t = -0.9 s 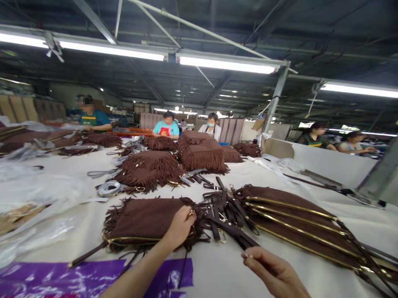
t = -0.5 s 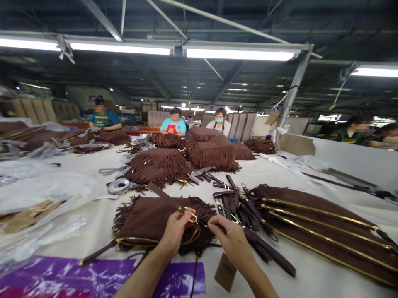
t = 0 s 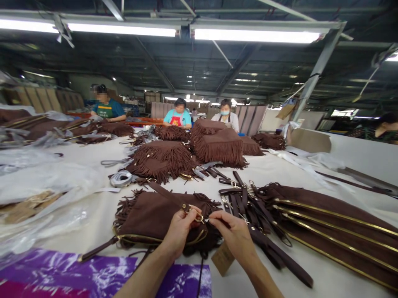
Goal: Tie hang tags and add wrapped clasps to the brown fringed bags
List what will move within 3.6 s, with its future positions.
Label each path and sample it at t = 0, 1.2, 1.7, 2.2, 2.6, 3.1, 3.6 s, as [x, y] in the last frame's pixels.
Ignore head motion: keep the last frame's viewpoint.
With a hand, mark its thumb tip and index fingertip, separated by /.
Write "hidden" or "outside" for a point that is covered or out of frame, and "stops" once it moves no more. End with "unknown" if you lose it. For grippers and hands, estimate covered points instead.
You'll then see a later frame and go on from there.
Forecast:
kraft paper hang tag: [223, 257] [222, 257] [225, 265] [225, 264] [219, 255] [215, 254] [214, 255]
left hand: [198, 210]/[200, 214] [207, 211]/[201, 211] [199, 231]/[203, 235] [199, 231]/[201, 236] [191, 217]/[192, 218] [204, 222]/[205, 222] [200, 218]/[200, 227]
right hand: [212, 219]/[208, 222] [202, 225]/[205, 229] [203, 228]/[209, 232] [202, 228]/[209, 233] [206, 221]/[208, 226] [204, 220]/[206, 230] [204, 221]/[208, 232]

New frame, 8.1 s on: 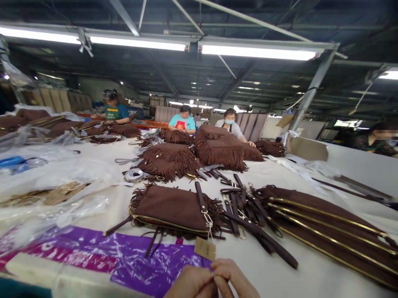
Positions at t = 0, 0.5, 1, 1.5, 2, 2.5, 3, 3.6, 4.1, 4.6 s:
brown fringed bag with gold zipper: [173, 209] [173, 209] [178, 209] [172, 202] stops

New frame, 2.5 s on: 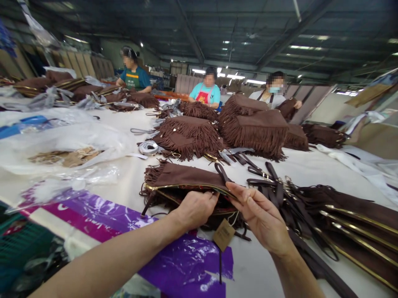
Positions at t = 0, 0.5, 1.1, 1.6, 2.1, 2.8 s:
left hand: [210, 205]/[218, 196] [211, 198]/[217, 194] [219, 197]/[225, 197] [219, 197]/[226, 193] [216, 189]/[223, 187] [215, 191]/[225, 193]
right hand: [246, 196]/[244, 201] [233, 197]/[227, 201] [233, 191]/[225, 191] [233, 193]/[225, 193] [227, 197]/[222, 201] [223, 197]/[223, 201]

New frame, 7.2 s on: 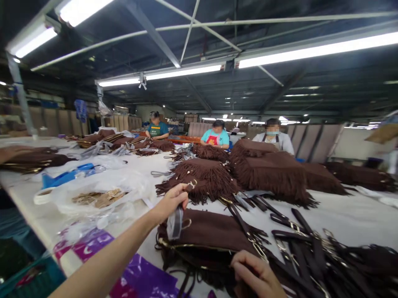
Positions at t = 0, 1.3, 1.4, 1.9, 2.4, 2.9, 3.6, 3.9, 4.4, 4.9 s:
coiled strap in grey wrap with clasps: [175, 219] [201, 228] stops
left hand: [188, 194]/[190, 195] [242, 225]/[244, 237] [242, 223]/[244, 234] [250, 242]/[248, 236] [250, 249]/[252, 257] [248, 251]/[251, 259] [243, 251]/[246, 259] [243, 251]/[246, 258] [231, 234]/[237, 231] [193, 215]/[200, 209]

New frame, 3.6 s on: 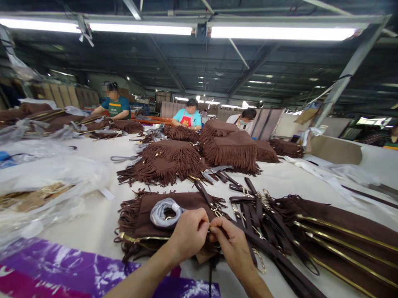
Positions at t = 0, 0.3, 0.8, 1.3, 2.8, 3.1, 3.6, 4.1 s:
brown fringed bag with gold zipper: [167, 219] [167, 219] [167, 219] [167, 219] [167, 204] [161, 213] [161, 211] [157, 210]
left hand: [204, 224]/[206, 230] [204, 223]/[206, 229] [194, 211]/[200, 207] [158, 200]/[165, 192] [158, 210]/[159, 218] [120, 215]/[130, 217] [113, 240]/[121, 234] [115, 244]/[110, 253]
right hand: [212, 225]/[210, 233] [212, 224]/[211, 229] [215, 221]/[212, 219] [175, 225]/[171, 227] [159, 218]/[159, 210] [181, 233]/[173, 233] [198, 226]/[192, 230] [190, 219]/[185, 217]

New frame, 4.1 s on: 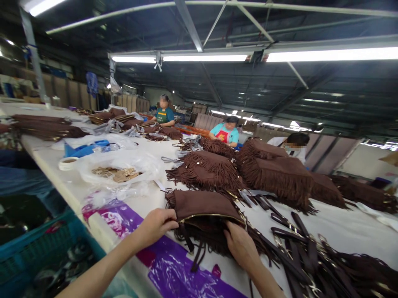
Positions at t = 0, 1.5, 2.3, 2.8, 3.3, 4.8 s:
brown fringed bag with gold zipper: [205, 209] [218, 211] [348, 257] outside outside outside
brown fringed bag with gold zipper: hidden [233, 229] [233, 229] [227, 222] [215, 217] hidden
left hand: [176, 223]/[172, 228] [208, 199]/[196, 209] [193, 234]/[199, 221] [199, 213]/[198, 208] [193, 194]/[196, 192] unknown
right hand: [229, 229]/[224, 226] [228, 226]/[226, 212] unknown

